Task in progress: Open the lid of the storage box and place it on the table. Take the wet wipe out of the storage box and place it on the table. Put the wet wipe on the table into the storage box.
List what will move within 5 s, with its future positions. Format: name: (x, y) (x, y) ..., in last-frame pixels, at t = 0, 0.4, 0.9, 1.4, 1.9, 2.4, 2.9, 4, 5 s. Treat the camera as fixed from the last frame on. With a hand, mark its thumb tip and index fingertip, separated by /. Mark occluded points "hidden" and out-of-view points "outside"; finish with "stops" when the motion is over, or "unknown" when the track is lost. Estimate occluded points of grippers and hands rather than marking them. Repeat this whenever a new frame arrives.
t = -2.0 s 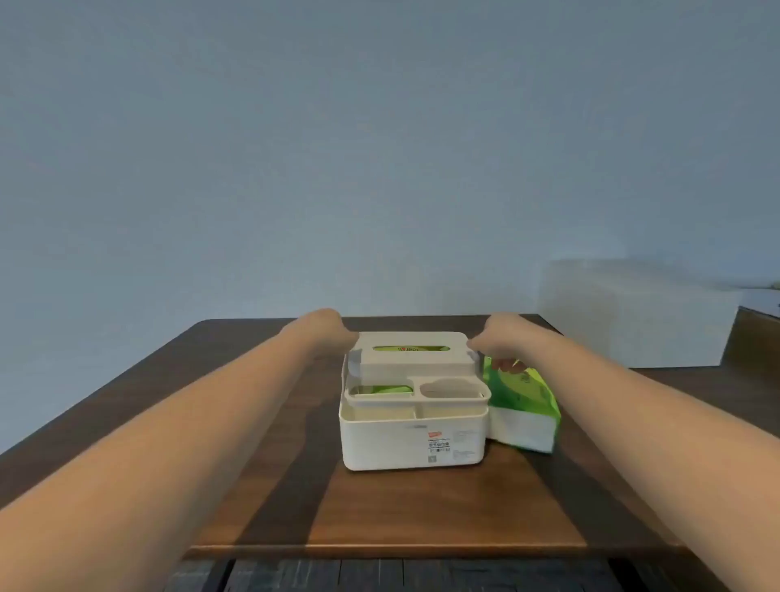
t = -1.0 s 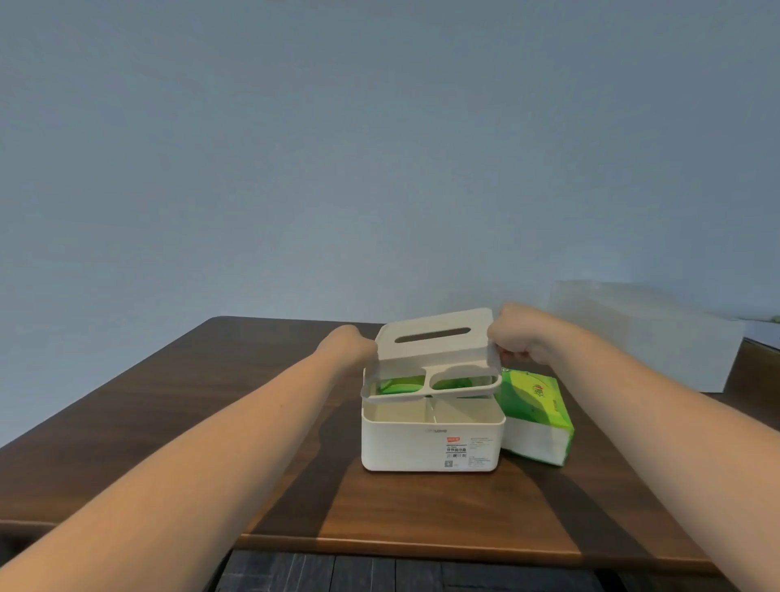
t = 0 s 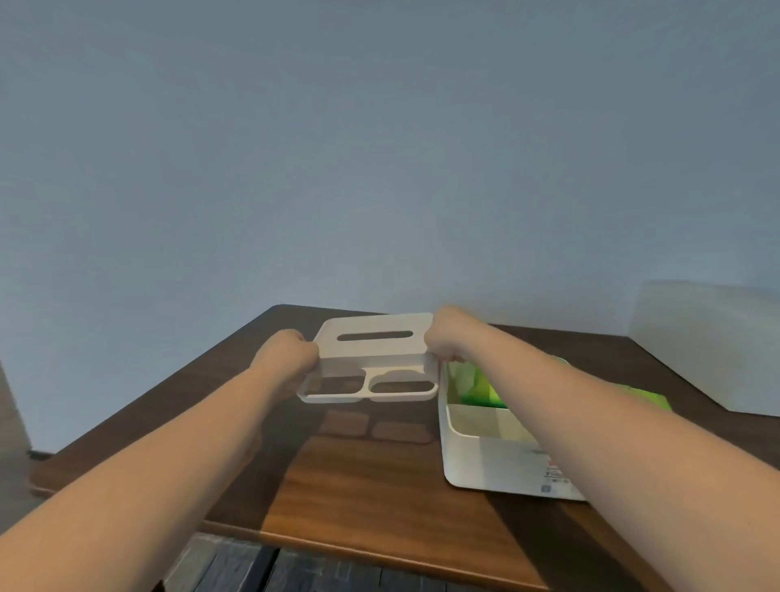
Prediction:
white slotted box lid: (372, 355) (346, 373) (342, 380) (378, 380) (378, 380) (378, 380) (378, 380) (378, 380) (335, 375)
flat green wipe pack: (481, 386) (481, 386) (481, 386) (481, 386) (531, 381) (544, 342) (477, 304) (453, 352) (439, 361)
thick green wipe pack: (642, 398) (642, 398) (642, 398) (642, 398) (642, 398) (636, 445) (632, 374) (528, 387) (524, 376)
left hand: (303, 360)/(309, 360) (288, 377)/(288, 381) (290, 364)/(284, 366) (391, 336)/(388, 345) (505, 364)/(461, 347) (484, 327)/(484, 332) (421, 299)/(426, 300) (430, 350)/(417, 332) (300, 364)/(291, 359)
right hand: (450, 345)/(445, 354) (413, 381)/(413, 382) (396, 379)/(401, 385) (490, 318)/(485, 332) (611, 391)/(625, 374) (582, 410)/(615, 382) (593, 353)/(610, 317) (521, 403)/(470, 361) (378, 374)/(383, 368)

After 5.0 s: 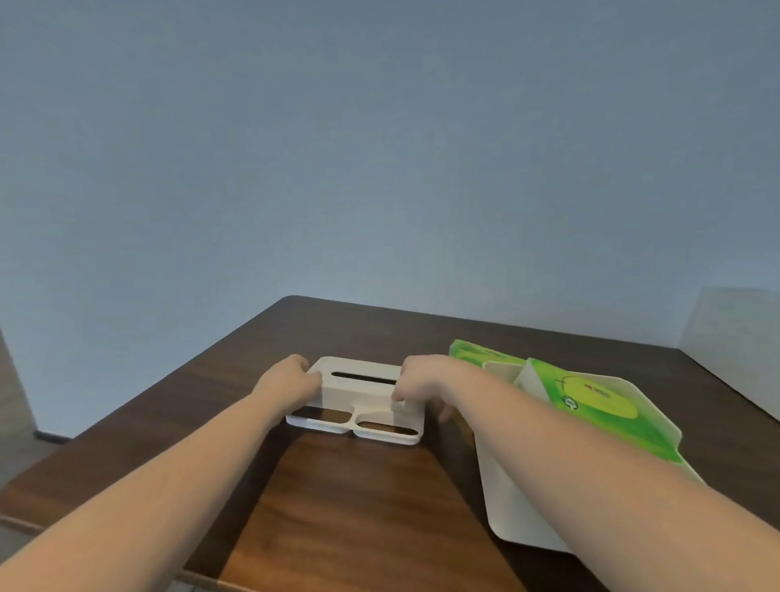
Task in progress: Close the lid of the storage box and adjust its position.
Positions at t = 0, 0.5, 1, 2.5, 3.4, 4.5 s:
white slotted box lid: (360, 395) (367, 373) (554, 357) (636, 444) (702, 492) (721, 497)
white storage box: (555, 478) (555, 478) (555, 478) (555, 478) (568, 487) (564, 484)
left hand: (314, 370)/(304, 362) (321, 351)/(304, 341) (419, 321)/(425, 330) (480, 392)/(482, 359) (503, 426)/(508, 417) (499, 423)/(524, 441)
right hand: (405, 389)/(410, 380) (419, 358)/(421, 356) (579, 337)/(586, 330) (648, 415)/(654, 427) (695, 461)/(654, 457) (703, 473)/(660, 472)

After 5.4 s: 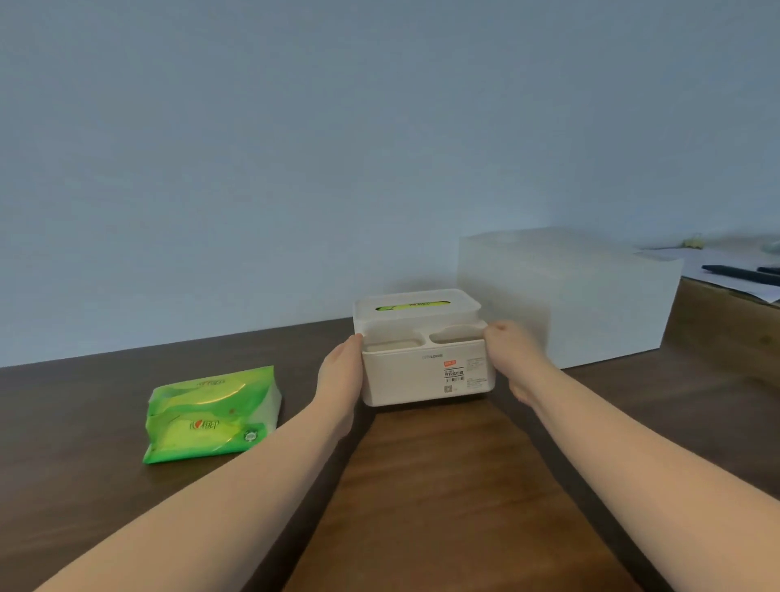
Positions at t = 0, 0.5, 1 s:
white slotted box lid: (418, 317) (430, 286) (429, 283)
white storage box: (427, 367) (440, 328) (437, 324)
thick green wipe pack: (413, 305) (426, 279) (427, 276)
left hand: (358, 341)/(377, 350) (386, 298)/(401, 301) (385, 298)/(395, 305)
right hand: (491, 335)/(469, 340) (484, 299)/(471, 298) (484, 297)/(477, 291)

